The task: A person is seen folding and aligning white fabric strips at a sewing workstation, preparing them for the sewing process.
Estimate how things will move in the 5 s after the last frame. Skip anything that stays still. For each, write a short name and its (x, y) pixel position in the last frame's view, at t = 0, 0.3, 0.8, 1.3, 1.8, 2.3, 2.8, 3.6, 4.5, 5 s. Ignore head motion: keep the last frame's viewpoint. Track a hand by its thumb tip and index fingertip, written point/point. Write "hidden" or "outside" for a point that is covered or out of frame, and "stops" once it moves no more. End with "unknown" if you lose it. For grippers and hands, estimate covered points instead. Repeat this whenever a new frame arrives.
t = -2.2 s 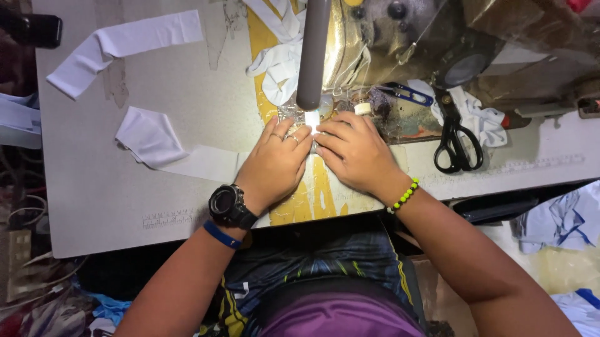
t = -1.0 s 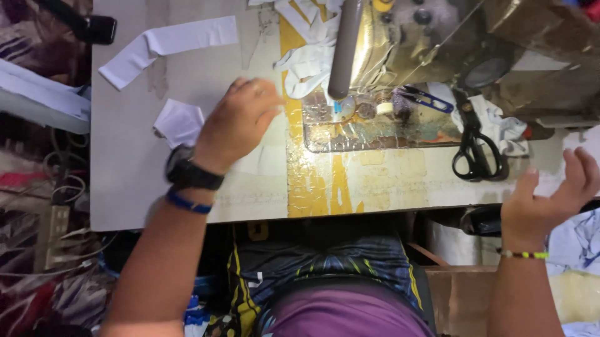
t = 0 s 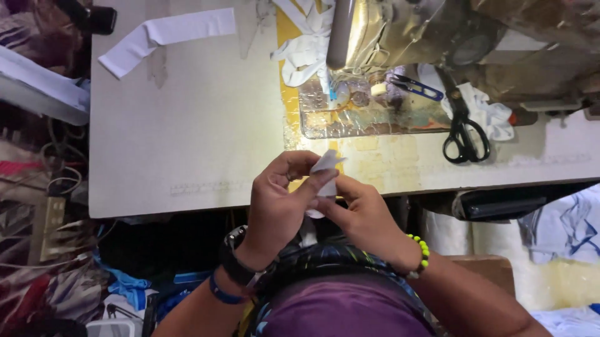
white fabric strip: (323, 180) (333, 183) (328, 177) (326, 171) (333, 149) (335, 158) (334, 161) (329, 177) (332, 176) (330, 160)
left hand: (330, 175)/(321, 162) (342, 171)/(340, 165) (330, 153)/(331, 144) (316, 124)/(320, 121) (328, 107)/(329, 104) (325, 106)/(323, 111) (336, 115)/(320, 94) (331, 227)/(326, 229) (335, 237)/(336, 241) (331, 229)/(330, 232)
right hand: (311, 206)/(306, 187) (322, 197)/(318, 196) (317, 205)/(318, 204) (329, 207)/(337, 198) (340, 171)/(330, 167) (337, 166)/(328, 158) (517, 127)/(542, 105) (327, 263)/(328, 264) (343, 222)/(333, 207) (337, 188)/(328, 185)

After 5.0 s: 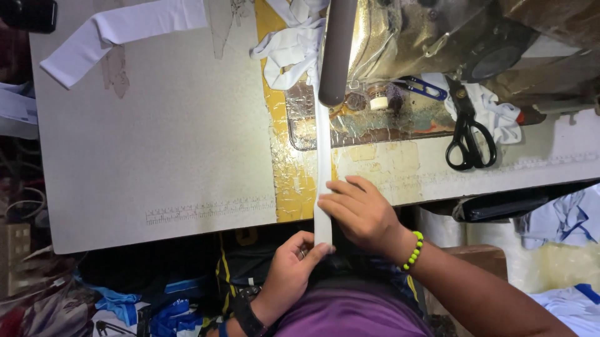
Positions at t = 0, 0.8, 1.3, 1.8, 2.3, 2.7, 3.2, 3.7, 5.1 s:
white fabric strip: (323, 173) (323, 187) (330, 180) (324, 168) (320, 179) (323, 169) (325, 164) (324, 153) (332, 144)
left hand: (326, 246)/(326, 247) (324, 222)/(324, 229) (328, 230)/(330, 239) (323, 239)/(322, 230) (317, 227)/(316, 229) (318, 214)/(327, 222) (329, 223)/(333, 231) (318, 201)/(321, 206) (325, 159)/(317, 142)
right hand: (332, 209)/(322, 204) (331, 133)/(319, 132) (345, 225)/(332, 211) (332, 222)/(323, 212) (330, 160)/(319, 160) (337, 133)/(321, 128) (331, 227)/(323, 206) (333, 165)/(320, 165) (328, 205)/(323, 203)

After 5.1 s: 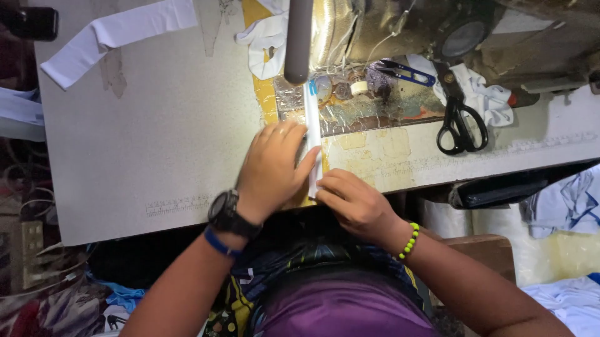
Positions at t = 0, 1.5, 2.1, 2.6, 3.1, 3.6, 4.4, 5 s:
white fabric strip: (313, 131) (308, 103) (280, 40) (267, 44) stops
white fabric strip: (111, 30) (111, 30) (111, 30) (113, 49) (215, 151) (243, 163) outside (335, 213)
left hand: (316, 150)/(307, 134) (304, 132)/(310, 119) (299, 108)/(299, 111) (197, 70)/(189, 42) (274, 170)/(270, 169) (265, 163)/(261, 160) (311, 300)/(305, 274) (332, 206)/(321, 187)
right hand: (319, 194)/(314, 192) (313, 129)/(313, 117) (507, 112)/(532, 86) (504, 116)/(540, 83) (507, 124)/(526, 98) (278, 179)/(281, 176) (280, 207)/(269, 186) (318, 208)/(315, 202)

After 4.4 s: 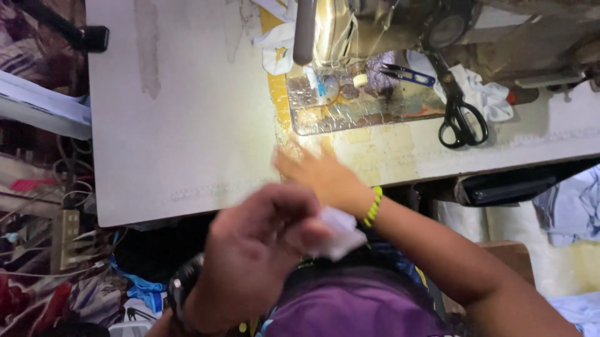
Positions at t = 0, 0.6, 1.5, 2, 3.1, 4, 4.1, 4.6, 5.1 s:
white fabric strip: (337, 234) (337, 172) (325, 166) (319, 160) (324, 124) (329, 157) (332, 169) (328, 168) (321, 151)
left hand: (314, 228)/(310, 216) (338, 181)/(329, 168) (318, 148)/(318, 142) (301, 125)/(306, 126) (324, 102)/(308, 93) (321, 124)/(316, 110) (320, 175)/(317, 170) (336, 230)/(337, 236) (337, 232)/(340, 235)
right hand: (292, 193)/(282, 175) (326, 188)/(323, 184) (321, 206)/(327, 209) (330, 204)/(334, 189) (333, 152)/(323, 146) (318, 219)/(332, 222) (321, 242)/(333, 242) (348, 226)/(348, 226) (339, 216)/(328, 205)

